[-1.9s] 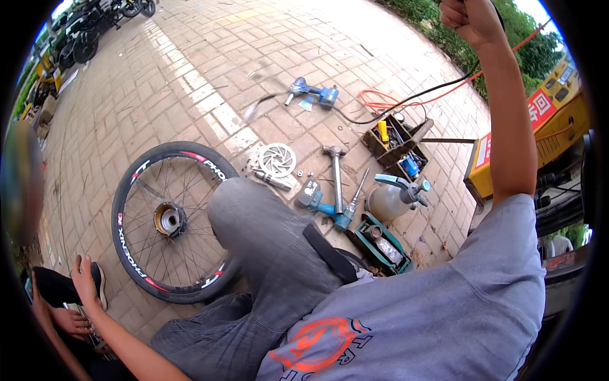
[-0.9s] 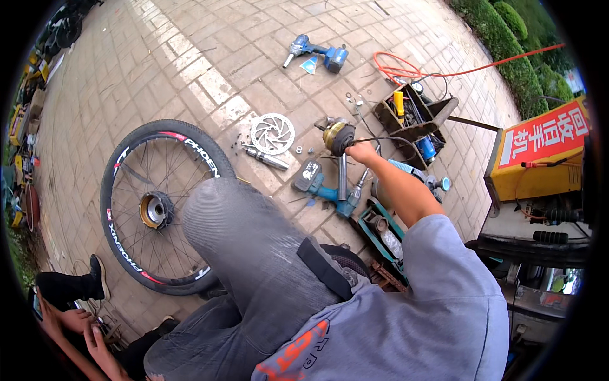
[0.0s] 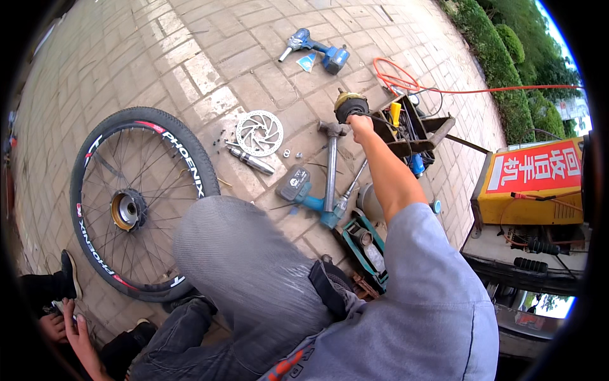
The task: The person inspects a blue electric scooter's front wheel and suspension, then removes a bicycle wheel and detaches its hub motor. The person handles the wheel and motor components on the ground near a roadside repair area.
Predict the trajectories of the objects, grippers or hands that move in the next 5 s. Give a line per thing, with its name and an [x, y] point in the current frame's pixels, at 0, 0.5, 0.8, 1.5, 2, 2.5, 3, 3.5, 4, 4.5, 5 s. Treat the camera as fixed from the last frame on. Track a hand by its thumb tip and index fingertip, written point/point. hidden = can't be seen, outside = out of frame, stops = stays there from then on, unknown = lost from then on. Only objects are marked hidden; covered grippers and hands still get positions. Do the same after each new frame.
brass-colored hub motor core with cable: [351, 108] [342, 117] [356, 123] [322, 112] [300, 97] [305, 103] [301, 117] stops
left hand: [76, 317]/[69, 303] [72, 311]/[66, 297] [76, 314]/[67, 300] [75, 315]/[70, 303] [81, 308]/[78, 300] [81, 304]/[78, 296] [83, 310]/[79, 300] [106, 298]/[93, 281] [90, 331]/[86, 318] [140, 300]/[151, 296] [128, 297]/[140, 290]
right hand: [347, 120]/[351, 124] [340, 137]/[342, 140] [351, 143]/[352, 148] [315, 131]/[316, 137] [300, 116]/[303, 120] [304, 127]/[313, 127] [304, 152]/[312, 143] [293, 138]/[290, 136] [129, 125]/[140, 109] [216, 145]/[225, 148] [197, 134]/[204, 140]

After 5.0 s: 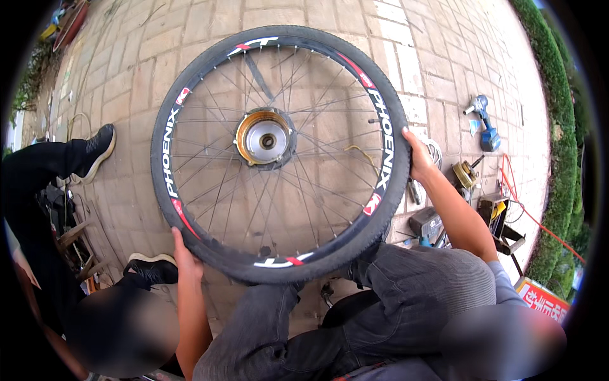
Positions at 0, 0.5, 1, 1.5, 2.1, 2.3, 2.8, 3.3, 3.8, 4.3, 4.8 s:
black Phoenix bicycle wheel: [273, 147] [253, 122] hidden hidden hidden hidden hidden hidden hidden hidden hidden
left hand: [173, 227]/[192, 225] [139, 220]/[157, 229] [41, 221]/[65, 226] unknown
right hand: [406, 130]/[395, 135] [431, 44]/[420, 59] unknown

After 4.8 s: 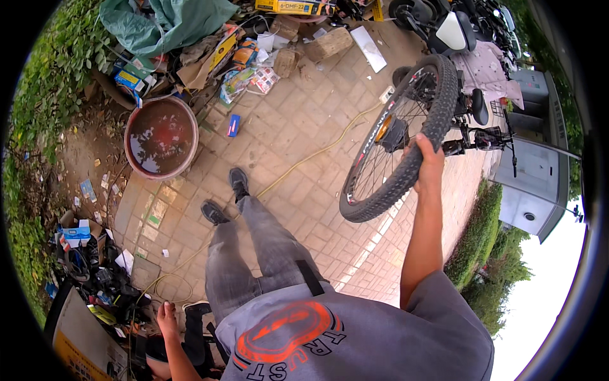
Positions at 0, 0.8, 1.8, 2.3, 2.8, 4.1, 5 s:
black Phoenix bicycle wheel: [396, 137] [323, 156] [329, 163] [370, 102] [346, 47] [334, 55] [334, 55]
left hand: [167, 303]/[173, 306] [187, 322]/[191, 322] [216, 301]/[218, 304] [244, 288]/[241, 288] [290, 267]/[289, 270] [376, 204]/[368, 206] [422, 235]/[422, 230]
right hand: [414, 134]/[414, 134] [363, 162]/[357, 159] [360, 181]/[370, 173] [401, 107]/[399, 90] [364, 30]/[353, 16] [414, 110]/[411, 105] [381, 288]/[368, 285]

